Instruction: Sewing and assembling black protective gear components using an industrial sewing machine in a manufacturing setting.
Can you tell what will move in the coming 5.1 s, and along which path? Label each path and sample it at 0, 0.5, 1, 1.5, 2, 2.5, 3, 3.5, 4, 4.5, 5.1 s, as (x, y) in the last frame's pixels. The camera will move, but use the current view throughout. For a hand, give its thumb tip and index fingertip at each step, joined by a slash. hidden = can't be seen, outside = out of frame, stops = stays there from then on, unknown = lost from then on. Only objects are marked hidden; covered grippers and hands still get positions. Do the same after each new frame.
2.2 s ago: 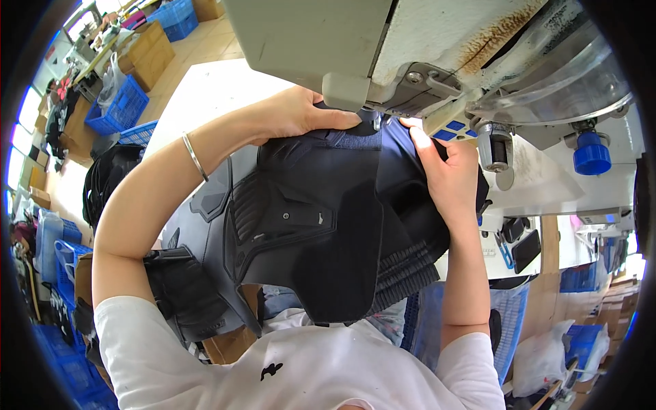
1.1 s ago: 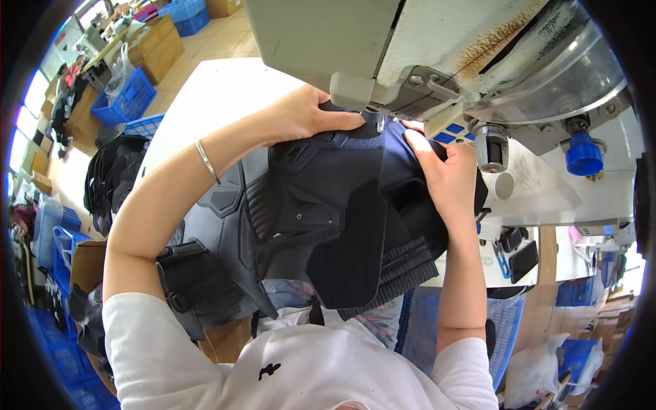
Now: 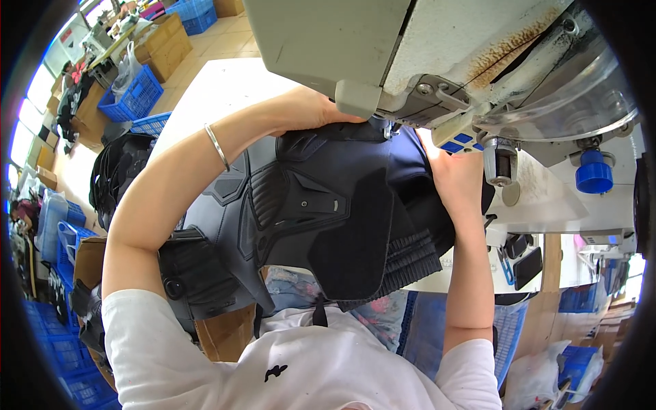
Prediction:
black armored boot upper with sewn-on cuffed liner: (318, 210) (318, 206) (325, 199) (356, 199) (343, 193) (347, 192) (353, 189) (337, 189) (327, 189) (324, 178) (349, 184)
left hand: (371, 123)/(361, 105) (369, 118)/(361, 97) (372, 107)/(368, 85) (271, 199)/(273, 185) (336, 220)/(344, 201) (332, 236)/(317, 223) (334, 223)/(357, 197) (351, 236)/(365, 219) (356, 232)/(371, 218) (361, 226)/(377, 206) (362, 173)/(357, 153)
right hand: (428, 137)/(438, 148) (431, 139)/(427, 126) (432, 149)/(436, 137) (448, 272)/(412, 230) (430, 230)/(438, 212) (404, 222)/(413, 207) (395, 231)/(410, 216) (387, 232)/(402, 217) (395, 232)/(401, 219) (397, 226)/(407, 213) (379, 223)/(390, 211)

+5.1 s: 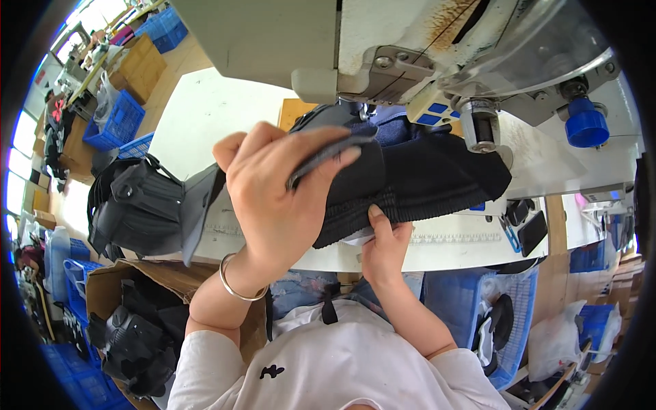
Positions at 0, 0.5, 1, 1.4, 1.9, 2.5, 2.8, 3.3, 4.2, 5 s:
black armored boot upper with sewn-on cuffed liner: (333, 174) (310, 158) (307, 139) (321, 149) (321, 150) (305, 159) (275, 130) (119, 370) (133, 357) (133, 357)
black molded armor panel: hidden hidden hidden hidden hidden hidden hidden (99, 252) (115, 214) (64, 118)
left hand: (341, 161)/(332, 141) (337, 202)/(350, 182) (315, 183)/(331, 168) (306, 173)/(326, 150) (297, 175)/(327, 152) (256, 190)/(277, 172) (222, 141)/(224, 117) (94, 374)/(94, 369) (133, 220)/(122, 226) (69, 122)/(72, 111)
right hand: (372, 208)/(381, 194) (385, 216)/(391, 195) (362, 216)/(373, 193) (358, 215)/(369, 193) (356, 215)/(371, 190) (355, 210)/(375, 189) (294, 254)/(306, 217) (271, 294)/(257, 263) (327, 293)/(321, 277) (328, 297)/(318, 283)

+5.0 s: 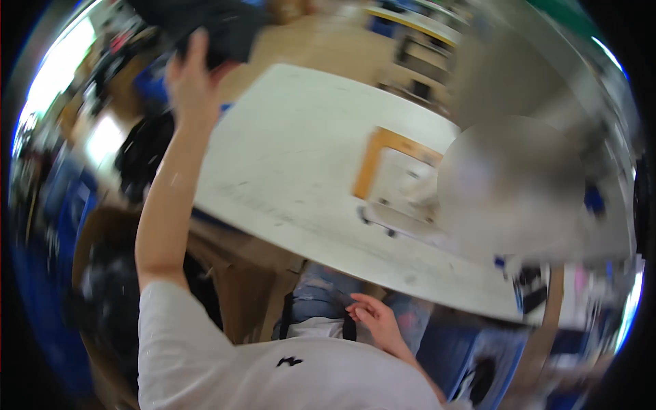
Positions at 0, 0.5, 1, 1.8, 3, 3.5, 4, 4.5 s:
black molded armor panel: (205, 26) (344, 161) (333, 162) (333, 162) (333, 162) (324, 161) (337, 202) (348, 213)
black and grey fabric liner with elastic cuff: hidden (479, 396) (471, 393) (480, 371) (456, 311) (462, 261) (467, 248) (470, 245)
left hand: (203, 34)/(203, 28) (351, 184)/(363, 195) (395, 281)/(397, 294) (425, 357)/(461, 362) (454, 277)/(457, 260) (370, 207)/(389, 177) (400, 166)/(384, 154) (419, 149)/(409, 150)
right hand: (359, 311)/(352, 296) (458, 367)/(461, 360) (459, 389)/(468, 390) (515, 391)/(530, 386) (466, 271)/(476, 265) (468, 209)/(479, 205) (472, 203)/(473, 184) (471, 202)/(472, 183)

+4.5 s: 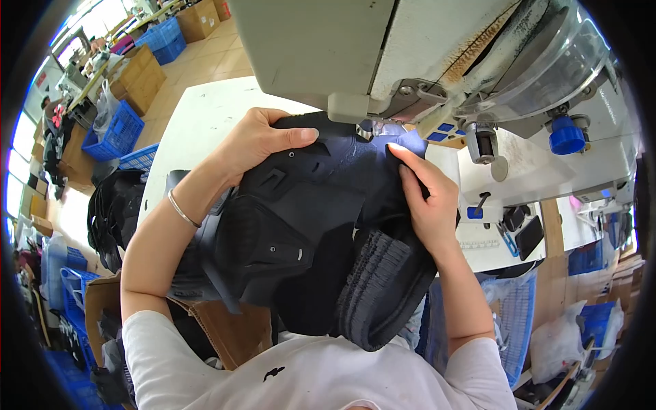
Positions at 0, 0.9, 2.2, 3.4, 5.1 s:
black molded armor panel: (272, 225) (285, 230) (292, 227) (295, 233) (294, 222)
black and grey fabric liner with elastic cuff: (395, 241) (404, 242) (408, 237) (416, 240) (418, 215)
left hand: (314, 134)/(311, 135) (311, 137)/(304, 139) (318, 139)/(309, 138) (317, 136)/(309, 142) (320, 115)/(316, 126)
right hand: (404, 168)/(397, 147) (404, 168)/(396, 145) (409, 162)/(399, 143) (413, 155)/(405, 141) (414, 141)/(417, 139)

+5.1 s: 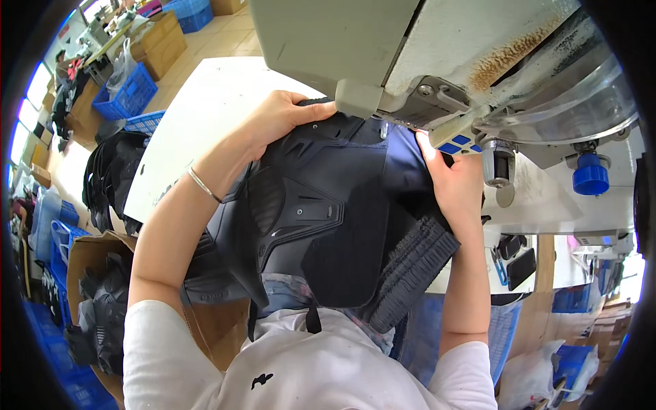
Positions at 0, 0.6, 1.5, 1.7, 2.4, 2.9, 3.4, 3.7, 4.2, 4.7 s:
black molded armor panel: (287, 210) (288, 198) (286, 190) (286, 190) (280, 187) (267, 180) (278, 185) (272, 186) (269, 185) (270, 170)
black and grey fabric liner with elastic cuff: (415, 225) (416, 216) (422, 213) (428, 212) (447, 196) (420, 207) (430, 214) (441, 209) (451, 198) (446, 203)
left hand: (334, 105)/(327, 115) (333, 100)/(329, 107) (300, 93)/(297, 61) (340, 334)/(354, 319) (374, 244)/(381, 211) (310, 206)/(339, 170) (342, 236)/(353, 216) (350, 237)/(360, 223) (354, 229)/(366, 214) (351, 217)/(364, 194)
right hand: (425, 148)/(428, 147) (422, 158)/(438, 144) (455, 253)/(470, 229) (438, 249)/(432, 214) (426, 220)/(437, 196) (393, 234)/(414, 223) (395, 235)/(414, 221) (410, 234)/(427, 216) (419, 226)/(437, 206) (411, 219)/(430, 203)

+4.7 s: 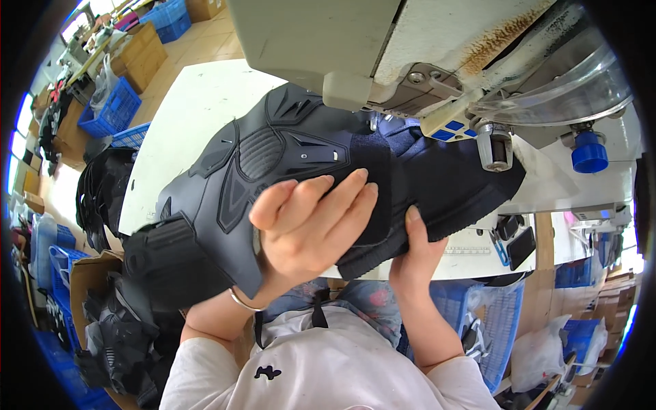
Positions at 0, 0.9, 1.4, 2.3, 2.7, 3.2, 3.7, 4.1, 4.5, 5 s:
black molded armor panel: (261, 174) (252, 154) (254, 118) (259, 114) (202, 99) (86, 351) (116, 346) (116, 346) hidden hidden
black and grey fabric liner with elastic cuff: (441, 190) (426, 203) (412, 206) (413, 201) (270, 196) (158, 402) (149, 403) (149, 403) hidden hidden
black molded armor panel: hidden hidden hidden hidden hidden (95, 226) (95, 226) (101, 198) (112, 167) (164, 114)
left hand: (348, 214)/(359, 189) (337, 212)/(353, 187) (311, 172)/(337, 160) (249, 212)/(265, 177) (188, 146)/(186, 111) (93, 385)/(93, 381) (112, 225)/(100, 224) (120, 193)/(119, 203) (102, 142)/(100, 134) (134, 133)/(139, 125)
right hand: (408, 210)/(425, 191) (391, 218)/(407, 200) (368, 220)/(391, 205) (364, 213)/(394, 199) (279, 284)/(284, 242) (256, 299)/(243, 285) (278, 289)/(268, 279) (310, 296)/(303, 286) (324, 312)/(315, 300) (443, 326)/(446, 319)

